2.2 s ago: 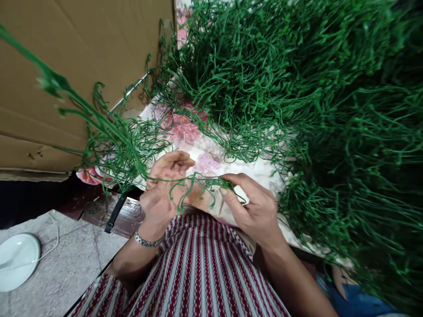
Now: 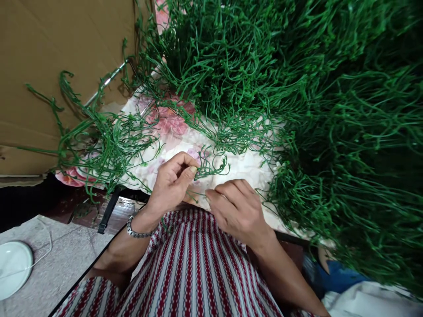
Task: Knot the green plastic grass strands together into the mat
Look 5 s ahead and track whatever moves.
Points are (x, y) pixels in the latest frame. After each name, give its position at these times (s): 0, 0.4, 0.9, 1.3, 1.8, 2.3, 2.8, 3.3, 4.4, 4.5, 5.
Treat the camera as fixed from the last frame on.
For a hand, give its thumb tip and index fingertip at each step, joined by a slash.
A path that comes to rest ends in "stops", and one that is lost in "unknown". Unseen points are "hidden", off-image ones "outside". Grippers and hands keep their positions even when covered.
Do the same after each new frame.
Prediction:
small branched green sprig: (208, 171) (212, 180) (212, 188) (212, 195) (213, 213) (216, 186) (212, 211) (215, 170) (208, 183) stops
left hand: (197, 169)/(197, 171) (202, 177)/(201, 179) (210, 188)/(212, 190) (202, 192)/(196, 206) (210, 209)/(197, 223) (212, 185)/(204, 197) (193, 205)/(190, 217) (214, 172)/(217, 177) (204, 186)/(207, 184) (201, 184)/(206, 184) (208, 186)/(203, 192)
right hand: (212, 199)/(206, 194) (229, 191)/(228, 177) (213, 194)/(213, 189) (215, 198)/(214, 194) (219, 210)/(217, 217) (209, 194)/(212, 189) (217, 210)/(225, 219) (210, 179)/(210, 165) (209, 189)/(209, 187) (209, 187)/(207, 186) (210, 185)/(210, 187)

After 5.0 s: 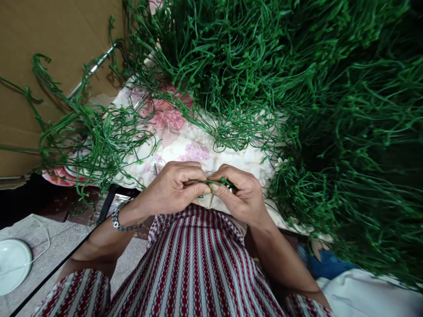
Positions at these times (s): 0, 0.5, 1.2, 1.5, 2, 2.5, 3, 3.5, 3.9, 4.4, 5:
small branched green sprig: (208, 182) (212, 178) (207, 188) (211, 170) (211, 180) (209, 185) (208, 197) (202, 190) (211, 174) (211, 169) (200, 170)
left hand: (209, 185)/(204, 192) (202, 180)/(206, 185) (203, 189)/(199, 197) (211, 170)/(214, 175) (211, 181)/(203, 190) (200, 184)/(201, 187) (196, 196)/(188, 197) (200, 185)/(189, 189) (208, 171)/(199, 180) (208, 166)/(211, 165) (198, 150)/(196, 154)
right hand: (211, 185)/(211, 186) (212, 179)/(213, 184) (224, 193)/(219, 197) (225, 169)/(219, 167) (210, 187)/(211, 189) (210, 188)/(211, 191) (207, 203)/(213, 205) (223, 202)/(219, 206) (218, 174)/(212, 175) (211, 174)/(209, 173) (234, 165)/(228, 174)

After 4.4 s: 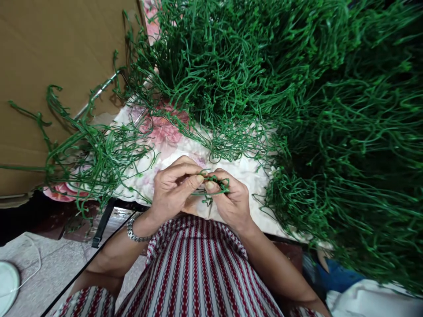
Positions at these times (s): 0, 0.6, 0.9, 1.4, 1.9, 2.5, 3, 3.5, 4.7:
small branched green sprig: (206, 180) (195, 182) (195, 178) (194, 181) (202, 180) (199, 182) (205, 191) (203, 219) (168, 191)
left hand: (203, 178)/(205, 177) (193, 164)/(191, 168) (198, 164)/(195, 167) (202, 160)/(198, 162) (202, 180)/(200, 180) (198, 184)/(196, 185) (207, 193)/(196, 202) (203, 218)/(199, 223) (174, 171)/(170, 175)
right hand: (206, 185)/(204, 184) (226, 177)/(221, 185) (259, 169)/(248, 168) (202, 187)/(198, 183) (208, 183)/(208, 184) (203, 188)/(201, 176) (211, 197)/(209, 198) (212, 219)/(217, 224) (253, 189)/(242, 194)

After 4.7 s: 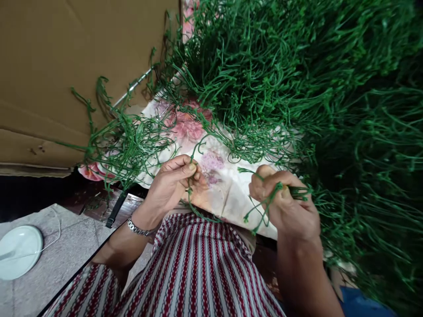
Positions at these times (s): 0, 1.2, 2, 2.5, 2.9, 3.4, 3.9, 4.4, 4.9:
tangled green grass strands: hidden hidden hidden (222, 152) (218, 173) (226, 174) (250, 195) (221, 186) (248, 193)
right hand: (282, 192)/(268, 196) (388, 242)/outside unknown

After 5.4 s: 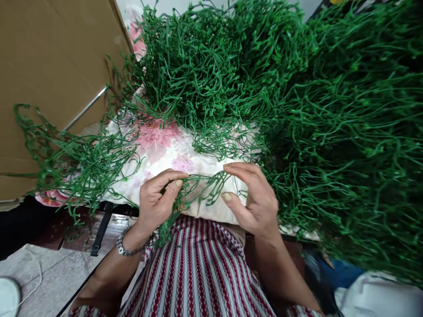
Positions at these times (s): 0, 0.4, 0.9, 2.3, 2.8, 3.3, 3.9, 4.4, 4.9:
tangled green grass strands: (192, 189) (191, 192) (208, 191) (201, 194) (200, 226) (204, 191) (203, 227) (188, 197) (187, 197)
left hand: (181, 182)/(188, 179) (178, 184)/(186, 174) (198, 193)/(201, 200) (197, 195)/(200, 199) (194, 217)/(192, 230) (196, 191)/(203, 191) (186, 217)/(182, 229) (199, 185)/(200, 186) (197, 182)/(197, 182)
right hand: (229, 190)/(229, 169) (222, 191)/(219, 174) (210, 196)/(203, 177) (200, 200)/(194, 185) (203, 230)/(212, 235) (194, 198)/(196, 192) (204, 233)/(216, 237) (220, 181)/(212, 180) (197, 192)/(197, 191)

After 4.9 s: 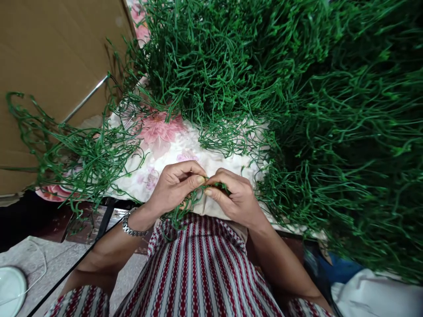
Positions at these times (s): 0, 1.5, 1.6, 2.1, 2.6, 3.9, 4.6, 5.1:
tangled green grass strands: (195, 195) (192, 203) (201, 189) (207, 211) (177, 203) (188, 198) stops
left hand: (206, 180)/(205, 180) (202, 192)/(195, 198) (203, 184)/(201, 191) (190, 205)/(184, 215) (198, 181)/(192, 184) (193, 195)/(191, 191) (198, 191)/(190, 192) (199, 190)/(193, 195)
right hand: (206, 190)/(205, 189) (221, 183)/(218, 188) (209, 182)/(205, 179) (209, 206)/(211, 214) (225, 182)/(219, 185) (198, 196)/(198, 190) (198, 199)/(197, 196) (199, 199)/(203, 202)

